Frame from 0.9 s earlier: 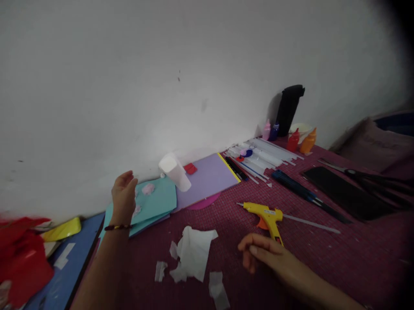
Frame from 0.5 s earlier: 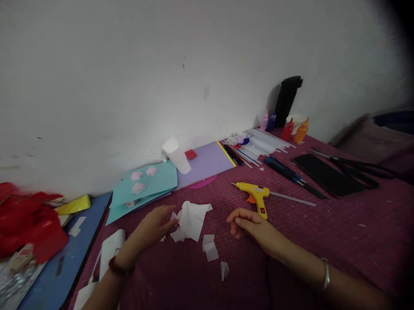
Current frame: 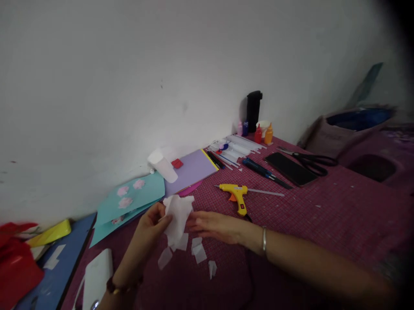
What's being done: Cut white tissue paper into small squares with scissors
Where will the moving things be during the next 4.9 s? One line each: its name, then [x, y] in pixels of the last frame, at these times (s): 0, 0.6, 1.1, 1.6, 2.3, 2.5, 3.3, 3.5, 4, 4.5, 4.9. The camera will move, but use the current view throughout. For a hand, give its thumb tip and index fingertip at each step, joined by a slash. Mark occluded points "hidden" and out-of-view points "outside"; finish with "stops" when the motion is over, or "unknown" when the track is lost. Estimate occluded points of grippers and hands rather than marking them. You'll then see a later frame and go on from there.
white tissue paper sheet: [177, 217] [183, 221] [205, 222] [208, 228] [203, 219] [214, 230] [205, 224] [215, 216] [208, 242] [218, 245] [214, 242]
left hand: [171, 215]/[162, 219] [182, 230]/[181, 218] [191, 226]/[187, 205] [182, 216]/[185, 217] [172, 223]/[172, 227] [199, 231]/[196, 218] [199, 228]/[199, 223] [212, 225]/[217, 212] [202, 216]/[206, 216] [207, 221]/[210, 218] [208, 216]/[208, 215]
right hand: [195, 224]/[187, 220] [209, 184]/[203, 186] [203, 206]/[207, 198] [223, 186]/[226, 195] [221, 190]/[228, 199] [221, 189]/[226, 197] [212, 217]/[217, 216] [210, 214]/[217, 216] [211, 210]/[215, 213] [214, 217]/[213, 214] [217, 222]/[218, 216]

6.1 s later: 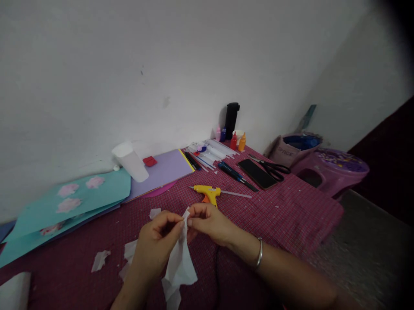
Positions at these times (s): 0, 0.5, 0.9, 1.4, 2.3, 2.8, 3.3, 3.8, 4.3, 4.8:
white tissue paper sheet: [180, 261] [183, 256] [185, 260] [188, 261] [187, 260] [186, 262] [187, 261] [186, 260] [185, 224] [191, 227]
left hand: [184, 222]/[185, 225] [184, 224]/[185, 226] [186, 229]/[186, 237] [186, 232]/[189, 237] [188, 231]/[189, 240] [188, 230]/[188, 242] [188, 228]/[188, 242] [187, 232]/[189, 242] [166, 216]/[163, 227] [182, 221]/[186, 225]
right hand: [182, 224]/[186, 223] [188, 223]/[189, 223] [190, 228]/[189, 227] [193, 230]/[192, 227] [192, 233]/[193, 229] [193, 233]/[192, 228] [193, 233]/[191, 230] [191, 230]/[191, 229] [195, 209]/[197, 208] [185, 216]/[183, 212]

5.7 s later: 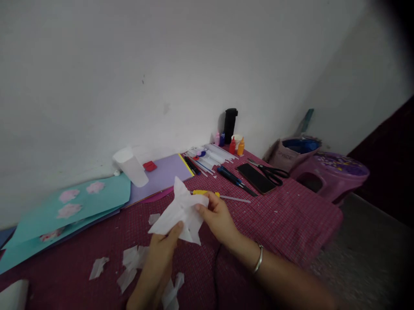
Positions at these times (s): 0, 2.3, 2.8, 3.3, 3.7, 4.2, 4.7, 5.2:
white tissue paper sheet: [180, 214] [151, 215] [147, 224] [142, 236] [177, 221] [181, 219] [184, 260] [185, 268]
thin white tissue ply: hidden [192, 216] [196, 206] [200, 251] stops
left hand: [184, 222]/[183, 216] [145, 219]/[140, 213] unknown
right hand: [194, 207]/[198, 204] [195, 198]/[196, 197] [203, 189]/[200, 190] [192, 214]/[187, 209] [186, 219]/[183, 223] [193, 202]/[193, 214] [187, 215]/[195, 223] [186, 220]/[189, 231]

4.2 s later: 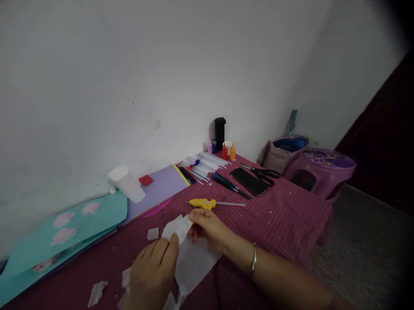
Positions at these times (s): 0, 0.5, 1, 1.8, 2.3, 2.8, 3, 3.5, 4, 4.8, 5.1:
white tissue paper sheet: [177, 231] [182, 272] [183, 280] [182, 272] [182, 277] [183, 276] [182, 275] [187, 265] [184, 240] [178, 246] [177, 253]
left hand: [173, 248]/[178, 238] [186, 251]/[188, 245] [187, 245]/[189, 255] [184, 245]/[185, 252] [184, 248]/[185, 255] [184, 245]/[185, 254] [183, 243]/[184, 254] [185, 245]/[187, 253] [170, 237]/[169, 238] [180, 240]/[182, 237] [177, 242]/[177, 249]
right hand: [188, 212]/[189, 224] [182, 226]/[191, 233] [181, 230]/[186, 241] [180, 244]/[184, 241] [179, 243]/[184, 242] [181, 243]/[184, 242] [182, 243]/[183, 242] [184, 240]/[185, 243] [191, 212]/[194, 216] [184, 240]/[185, 242] [183, 247]/[185, 249]

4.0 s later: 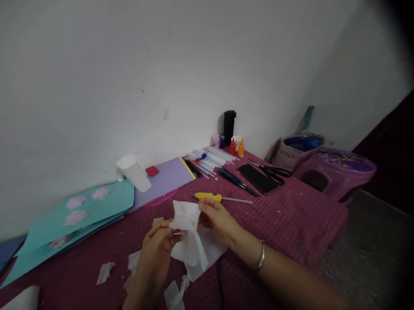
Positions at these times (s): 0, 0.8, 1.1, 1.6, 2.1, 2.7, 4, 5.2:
white tissue paper sheet: [189, 232] [183, 237] [182, 244] [187, 243] [186, 243] [190, 245] [187, 222] [180, 209]
left hand: [175, 228]/[174, 228] [186, 231]/[187, 228] [182, 233]/[182, 239] [189, 234]/[187, 249] [187, 230]/[182, 237] [188, 239]/[182, 250] [178, 222]/[181, 238] [174, 218]/[176, 226]
right hand: [197, 205]/[200, 209] [190, 232]/[190, 234] [188, 238]/[190, 240] [183, 233]/[195, 238] [189, 230]/[200, 237] [189, 230]/[188, 232] [195, 223]/[189, 205] [186, 221]/[188, 216]

